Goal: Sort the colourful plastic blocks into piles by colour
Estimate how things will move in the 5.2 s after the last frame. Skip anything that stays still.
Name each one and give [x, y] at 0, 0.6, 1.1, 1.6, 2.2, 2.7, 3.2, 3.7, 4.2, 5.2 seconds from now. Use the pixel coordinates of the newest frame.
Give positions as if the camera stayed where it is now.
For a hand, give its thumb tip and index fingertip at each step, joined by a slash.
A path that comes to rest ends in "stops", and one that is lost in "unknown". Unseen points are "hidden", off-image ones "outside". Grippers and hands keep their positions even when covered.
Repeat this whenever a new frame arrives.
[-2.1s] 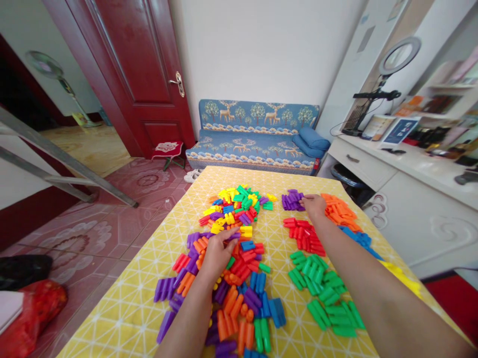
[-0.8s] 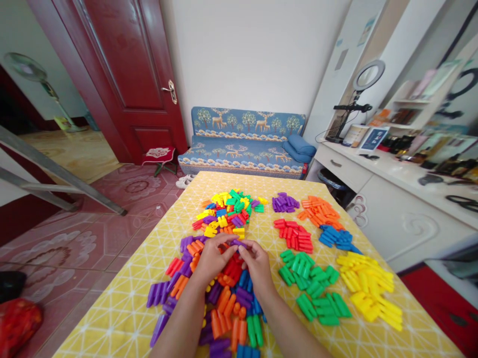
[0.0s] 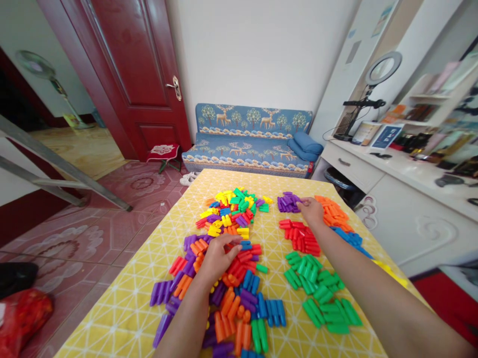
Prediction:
red plastic block: hidden [247, 213] [248, 213] [251, 217] [248, 251] [301, 234] [303, 233] hidden hidden hidden
red plastic block: hidden hidden hidden hidden hidden [243, 245] [243, 245] [243, 244] [254, 244] [286, 236]
right hand: [298, 202]/[300, 201] [292, 203]/[293, 200] [253, 218]/[246, 208] [251, 222]/[247, 213] [247, 255]/[248, 244] [303, 233]/[305, 225] [299, 233]/[309, 226] [263, 245]/[261, 236] [255, 250]/[253, 237] [269, 248]/[265, 237]

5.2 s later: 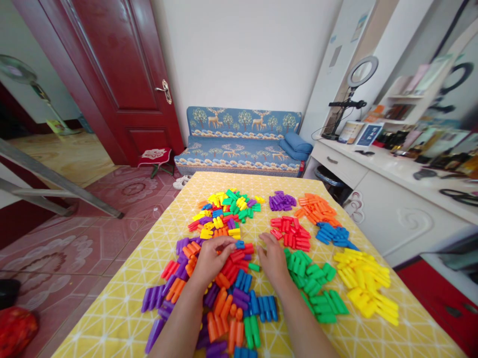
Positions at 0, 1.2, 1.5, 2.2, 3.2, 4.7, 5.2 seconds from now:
purple plastic block: [234, 218] [235, 219] [235, 219] [222, 237] [231, 242] [258, 226] [274, 199]
left hand: [235, 245]/[237, 245] [226, 227]/[242, 221] [227, 229]/[241, 227] [227, 239]/[226, 230] [232, 241]/[234, 236] [238, 252]/[243, 245] [238, 252]/[242, 245]
right hand: [261, 247]/[257, 236] [256, 254]/[245, 246] [256, 261]/[245, 243] [255, 249]/[253, 240] [250, 248]/[244, 241] [259, 230]/[258, 222] [277, 200]/[275, 200]

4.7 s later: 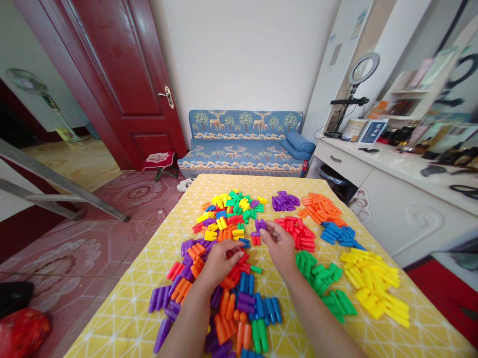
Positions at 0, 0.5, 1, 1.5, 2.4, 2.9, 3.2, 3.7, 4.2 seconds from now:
purple plastic block: [261, 226] [276, 199] [276, 202] [277, 202] [276, 202] hidden hidden hidden hidden
yellow plastic block: [245, 204] [245, 204] [245, 204] [245, 204] [244, 210] [242, 214] [305, 231] [342, 256] hidden
right hand: [263, 230]/[261, 222] [280, 201]/[278, 201] [280, 205]/[281, 207] [283, 199]/[281, 199] unknown

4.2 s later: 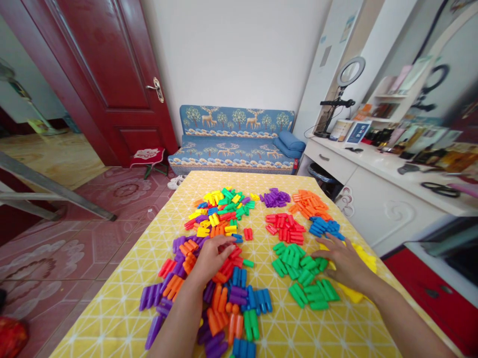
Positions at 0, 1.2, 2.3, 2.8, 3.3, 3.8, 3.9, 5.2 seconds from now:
yellow plastic block: [231, 231] [231, 231] [231, 231] [233, 241] [237, 245] [292, 227] [315, 240] hidden
blue plastic block: [238, 239] [238, 239] [237, 254] [239, 257] [241, 260] [243, 263] [243, 263] [250, 239]
left hand: [234, 246]/[238, 241] [234, 247]/[233, 227] [226, 246]/[231, 240] [226, 248]/[232, 239] [227, 247]/[236, 239] [227, 248]/[232, 242] [228, 248]/[233, 242] [232, 252]/[237, 239]
right hand: [329, 269]/[314, 257] [238, 251]/[244, 227] [241, 248]/[235, 250] [238, 249]/[235, 237] [238, 252]/[238, 238] [298, 230]/[299, 222] [320, 238]/[320, 233] [246, 245]/[248, 231]

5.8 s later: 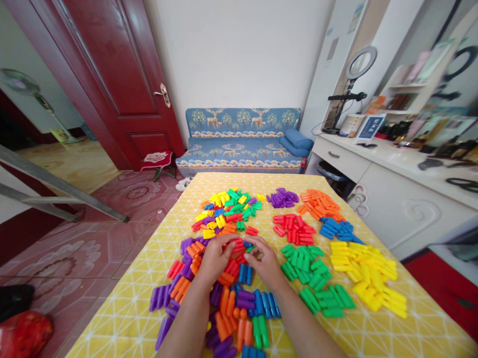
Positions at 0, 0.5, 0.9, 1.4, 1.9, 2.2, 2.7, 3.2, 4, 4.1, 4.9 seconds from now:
blue plastic block: [249, 246] [245, 239] [242, 233] [238, 228] stops
red plastic block: [238, 247] [242, 247] [250, 245] [289, 229] hidden hidden hidden hidden hidden hidden hidden
blue plastic block: [246, 273] [246, 273] [246, 273] [246, 273] [246, 273] [246, 273] [246, 273] [245, 266] [242, 247] [243, 248] [346, 218]
right hand: [247, 255]/[244, 240] [246, 253]/[246, 247] [257, 245]/[255, 240] [286, 229]/[288, 223] unknown

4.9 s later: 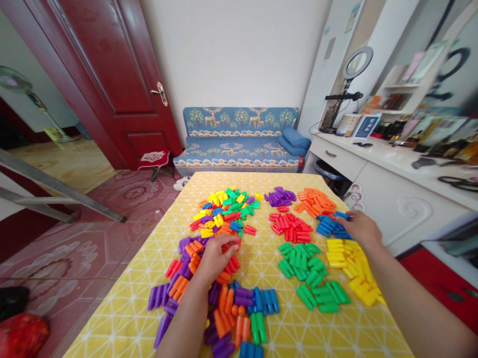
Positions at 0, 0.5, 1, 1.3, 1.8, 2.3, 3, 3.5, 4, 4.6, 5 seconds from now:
blue plastic block: [270, 301] [270, 301] [266, 301] [250, 254] [243, 248] [238, 250] [237, 245] [238, 248] [242, 245] [244, 243] [271, 222]
blue plastic block: [258, 299] [258, 299] [255, 298] [241, 256] [236, 250] [239, 255] [243, 262] stops
purple plastic block: [243, 296] [243, 296] [243, 295] [237, 271] [250, 271] stops
left hand: [237, 246]/[240, 242] [236, 246]/[240, 242] [236, 246]/[240, 241] [237, 244]/[241, 241] [241, 254]/[245, 241] [240, 258]/[244, 244] [234, 246]/[238, 237] [228, 252]/[239, 243] [234, 246]/[243, 236] [239, 246]/[242, 238] [239, 245]/[243, 241]
right hand: [335, 216]/[345, 215] [332, 214]/[334, 215] [266, 324]/[250, 286] [251, 254]/[248, 248] [246, 246]/[244, 242] [243, 246]/[241, 243] [240, 252]/[239, 242] [243, 250]/[240, 239] [247, 248]/[248, 241] [245, 247]/[247, 239] [275, 224]/[275, 220]

